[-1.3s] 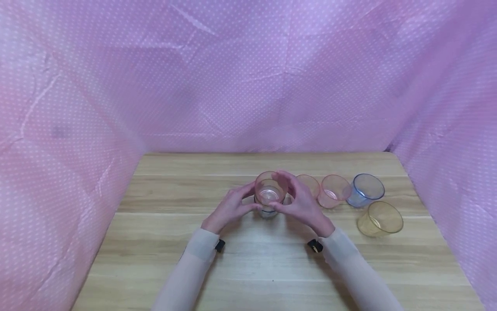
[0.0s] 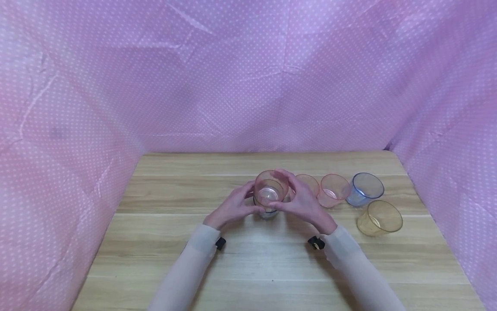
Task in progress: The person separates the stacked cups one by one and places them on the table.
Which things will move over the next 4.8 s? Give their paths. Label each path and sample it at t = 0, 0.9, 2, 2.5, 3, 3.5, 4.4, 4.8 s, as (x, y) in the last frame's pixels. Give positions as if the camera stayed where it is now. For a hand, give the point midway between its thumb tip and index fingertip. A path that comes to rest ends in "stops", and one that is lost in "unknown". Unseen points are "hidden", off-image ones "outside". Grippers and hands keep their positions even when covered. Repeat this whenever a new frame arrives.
clear pink plastic cup: (271, 189) (280, 186) (310, 193) (325, 200) (332, 210) (336, 216) (339, 221) (341, 220)
right hand: (271, 189) (280, 187) (313, 194) (325, 201) (333, 211) (337, 217) (340, 223) (344, 223)

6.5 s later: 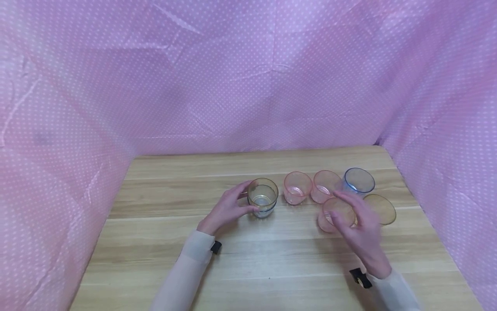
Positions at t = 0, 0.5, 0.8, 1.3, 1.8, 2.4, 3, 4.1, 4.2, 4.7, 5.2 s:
clear yellow plastic cup: (262, 196) (262, 196) (262, 196) (262, 196) (261, 197) (261, 196) (262, 196) (268, 193) (270, 192) (284, 197) (294, 203)
right hand: (333, 204) (295, 203) (282, 198) (269, 197) (263, 194) (260, 194) (260, 195) (267, 193) (269, 192) (283, 197) (293, 205)

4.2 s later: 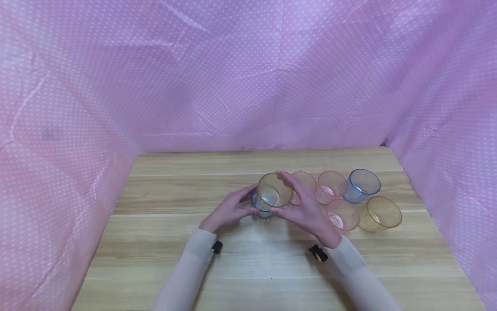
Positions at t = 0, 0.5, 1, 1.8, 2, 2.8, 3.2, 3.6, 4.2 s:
clear yellow plastic cup: (274, 192) (288, 197) (298, 203) (300, 216) (299, 218) (303, 217) (306, 218) stops
right hand: (273, 192) (287, 198) (297, 205) (300, 217) (299, 219) (302, 218) (305, 218) (308, 217) unknown

